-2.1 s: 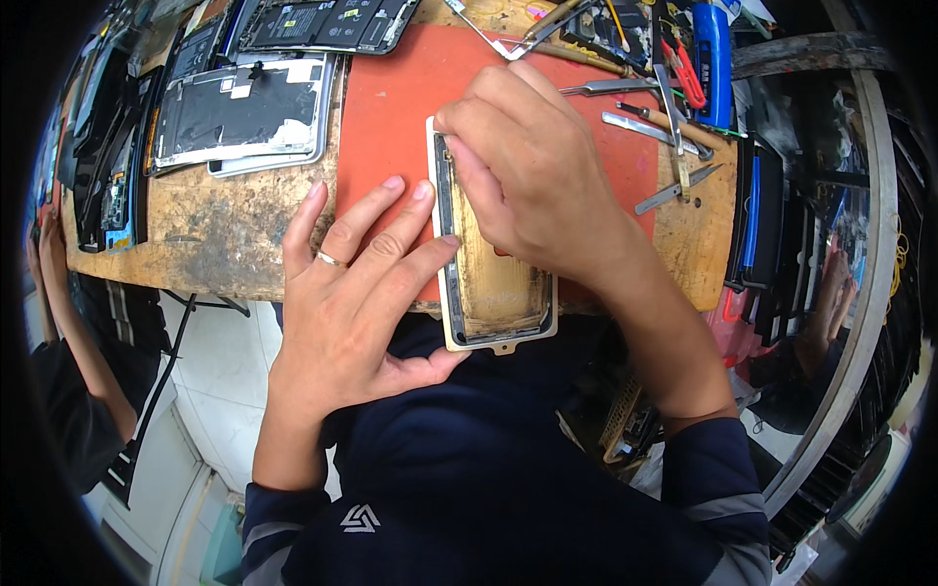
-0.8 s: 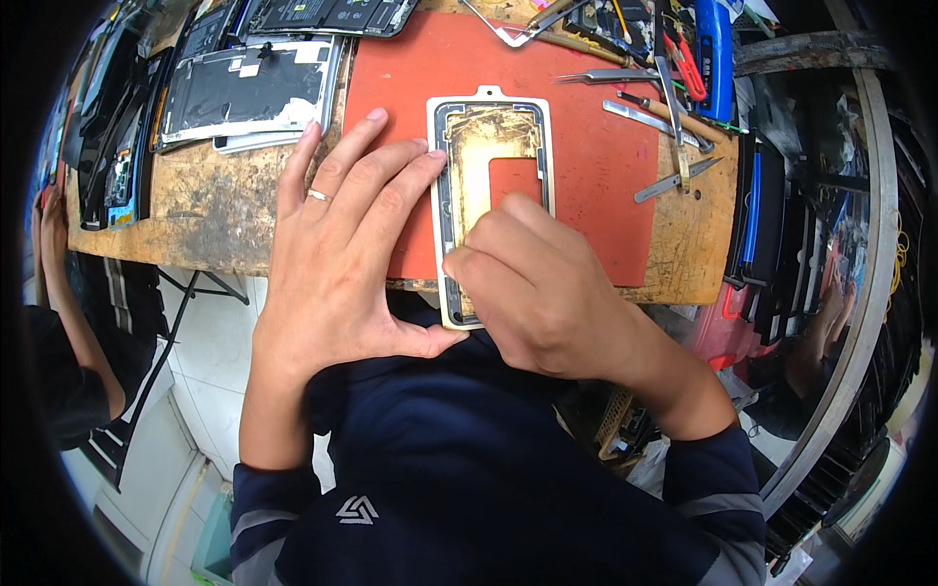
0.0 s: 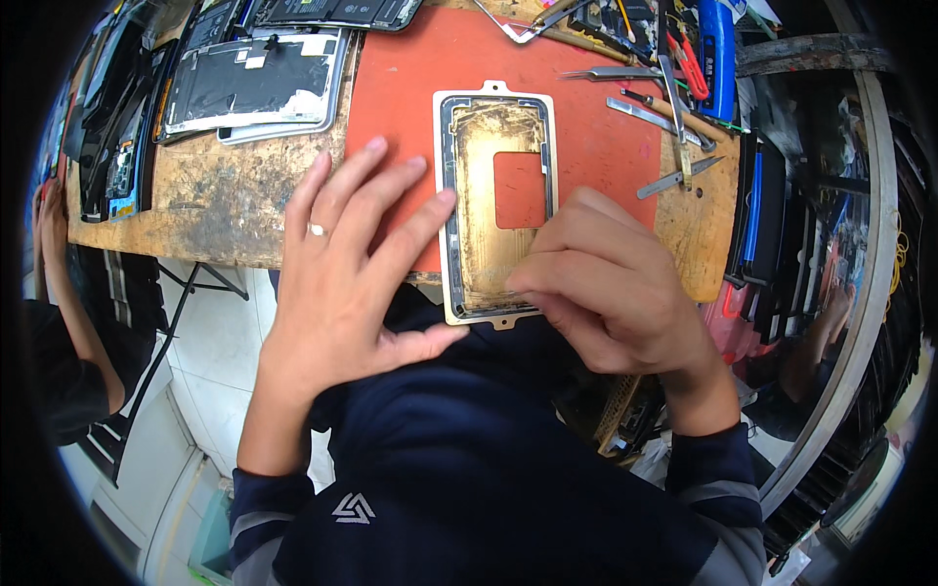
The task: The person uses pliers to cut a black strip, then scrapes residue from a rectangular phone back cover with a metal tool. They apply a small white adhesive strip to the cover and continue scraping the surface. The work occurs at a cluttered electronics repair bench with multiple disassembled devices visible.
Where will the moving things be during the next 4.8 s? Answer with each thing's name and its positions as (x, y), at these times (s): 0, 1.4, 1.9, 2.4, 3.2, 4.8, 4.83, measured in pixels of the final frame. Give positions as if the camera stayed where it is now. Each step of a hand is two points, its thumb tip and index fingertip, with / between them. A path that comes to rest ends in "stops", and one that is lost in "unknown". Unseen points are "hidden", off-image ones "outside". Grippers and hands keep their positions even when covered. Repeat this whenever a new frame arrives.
left hand: (463, 336)/(436, 196) (443, 273)/(407, 185) (428, 223)/(417, 168) (439, 232)/(403, 142) (438, 235)/(406, 153) (460, 334)/(443, 233) (459, 330)/(442, 232)
right hand: (529, 298)/(523, 278) (474, 193)/(456, 172) (535, 215)/(526, 199) (471, 141)/(462, 119) (492, 202)/(482, 189) (462, 128)/(466, 108) (463, 129)/(466, 110)

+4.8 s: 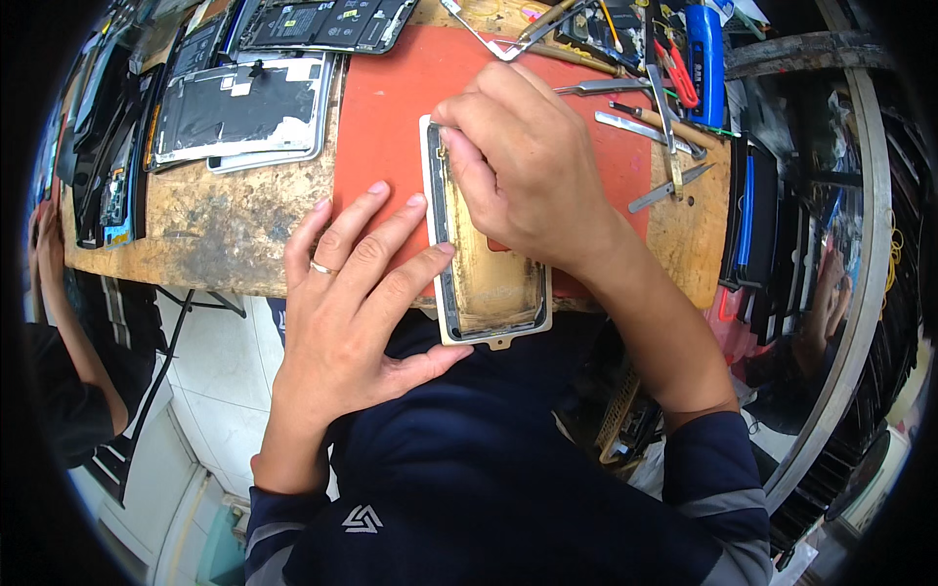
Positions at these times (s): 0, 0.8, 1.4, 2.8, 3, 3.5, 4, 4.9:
small metal scraper blade: hidden hidden hidden (505, 234) (505, 218) (473, 133) (437, 152) hidden
left hand: (456, 349)/(435, 253) (459, 335)/(433, 253) (465, 335)/(423, 202) (470, 328)/(455, 315) (472, 307)/(426, 292) (409, 262)/(373, 269) (438, 281)/(424, 219) (439, 277)/(413, 234)
right hand: (452, 150)/(454, 130) (453, 177)/(448, 156) (464, 277)/(461, 251) (513, 240)/(509, 227) (518, 235)/(513, 217) (482, 171)/(479, 150) (457, 161)/(448, 139) (460, 177)/(447, 149)

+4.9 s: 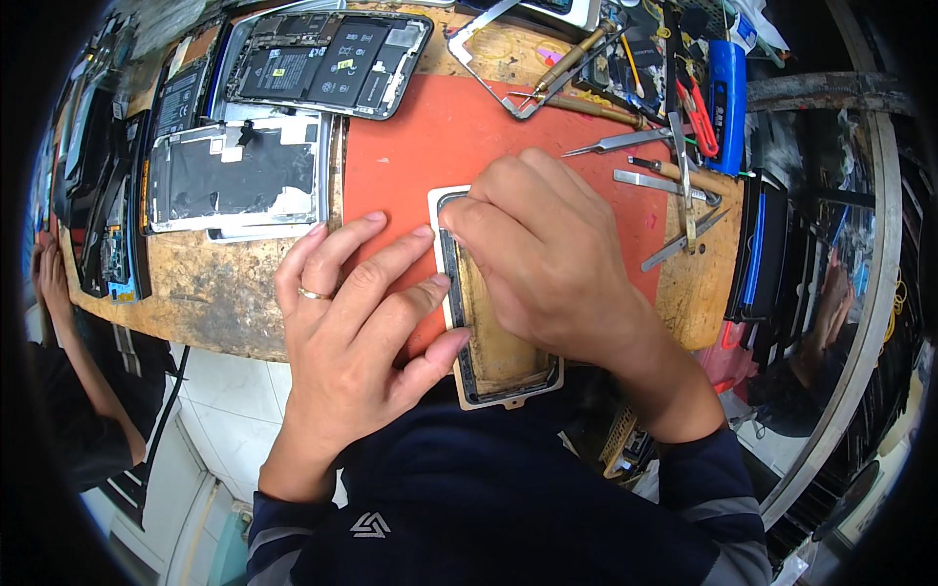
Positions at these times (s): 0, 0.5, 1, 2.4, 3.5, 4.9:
gold rectangular phone mold with black frame: (497, 296) (499, 296) (500, 297) (499, 296) (513, 263) (518, 261)
small metal scraper blade: hidden hidden (490, 202) (521, 184) (478, 182) hidden
left hand: (453, 334)/(425, 296) (453, 332)/(411, 276) (440, 328)/(406, 327) (459, 324)/(455, 270) (519, 377)/(485, 306) (505, 361)/(478, 326)
right hand: (473, 240)/(459, 216) (506, 292)/(488, 275) (507, 232)/(496, 214) (540, 195)/(536, 175) (492, 197)/(490, 188) (460, 230)/(447, 218)

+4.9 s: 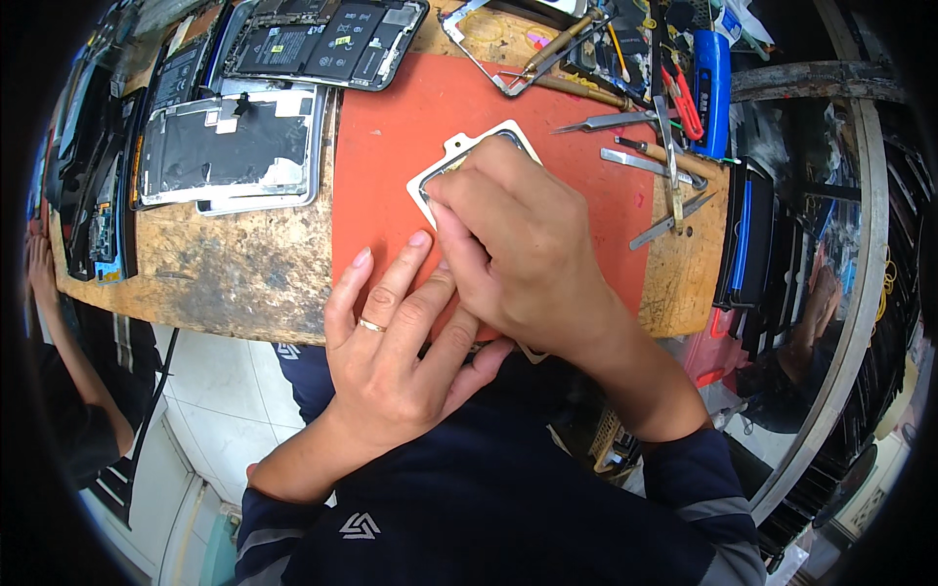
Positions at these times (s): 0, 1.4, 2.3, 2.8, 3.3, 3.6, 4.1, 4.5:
gold rectangular phone mold with black frame: (506, 242) (482, 239) (483, 231) (505, 238) (521, 220) (513, 261) stops
small metal scraper blade: hidden hidden hidden hidden hidden (562, 267) (473, 227) (424, 213)
left hand: (494, 344)/(466, 307) (488, 353)/(401, 294) (477, 351)/(396, 255) (461, 347)/(440, 245) (513, 323)/(474, 211) (395, 331)/(380, 197) (429, 331)/(376, 188) (436, 328)/(367, 180)
right hand: (448, 207)/(437, 192) (476, 260)/(464, 241) (485, 346)/(498, 324) (508, 351)/(510, 340) (626, 318)/(617, 301) (572, 275)/(572, 255) (478, 241)/(477, 216) (442, 223)/(438, 211)

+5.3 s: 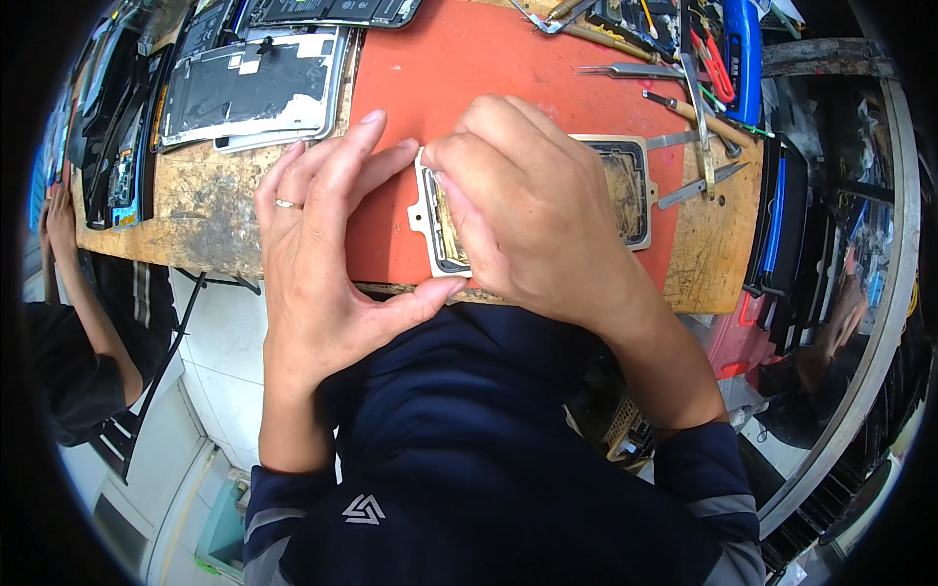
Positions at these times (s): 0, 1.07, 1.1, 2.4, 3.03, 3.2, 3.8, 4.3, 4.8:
left hand: (455, 283)/(373, 109) (457, 279)/(388, 115) (458, 279)/(389, 115) (445, 288)/(400, 213) (449, 281)/(388, 186) stops
right hand: (453, 187)/(438, 157) (458, 247)/(449, 217) (457, 253)/(453, 222) (455, 176)/(446, 152) (452, 200)/(432, 166) (455, 207)/(435, 175) (458, 241)/(445, 218) (458, 245)/(447, 226) (466, 255)/(454, 241)

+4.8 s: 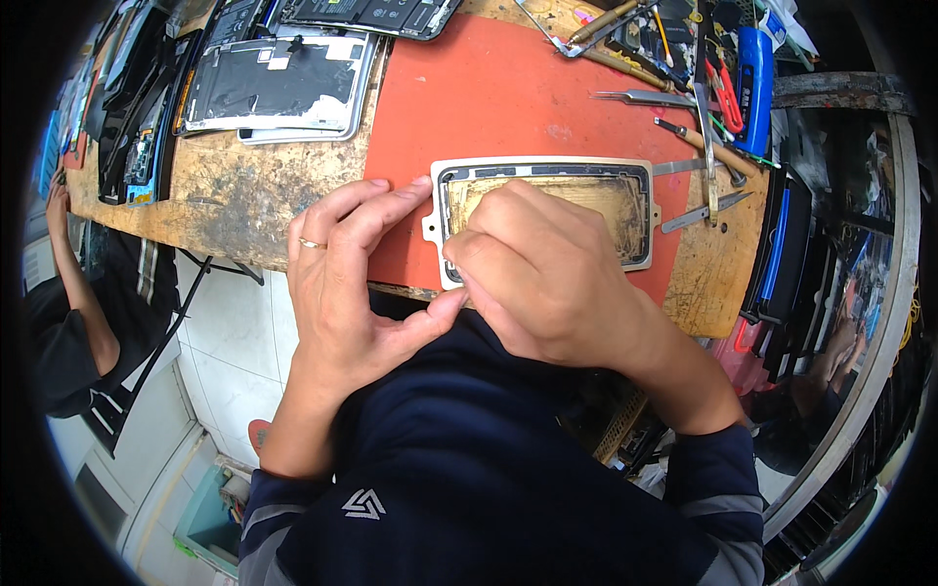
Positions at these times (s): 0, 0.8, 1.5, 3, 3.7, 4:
small metal scraper blade: hidden hidden hidden hidden (477, 210) (468, 175)
left hand: (450, 289)/(412, 191) (451, 287)/(420, 189) (449, 296)/(417, 197) (442, 289)/(409, 246) (446, 285)/(419, 209) (446, 284)/(422, 209)
right hand: (474, 264)/(464, 249) (473, 251)/(460, 228) (471, 278)/(462, 261) (475, 254)/(465, 239) (473, 216)/(465, 200) (466, 184)/(461, 168)

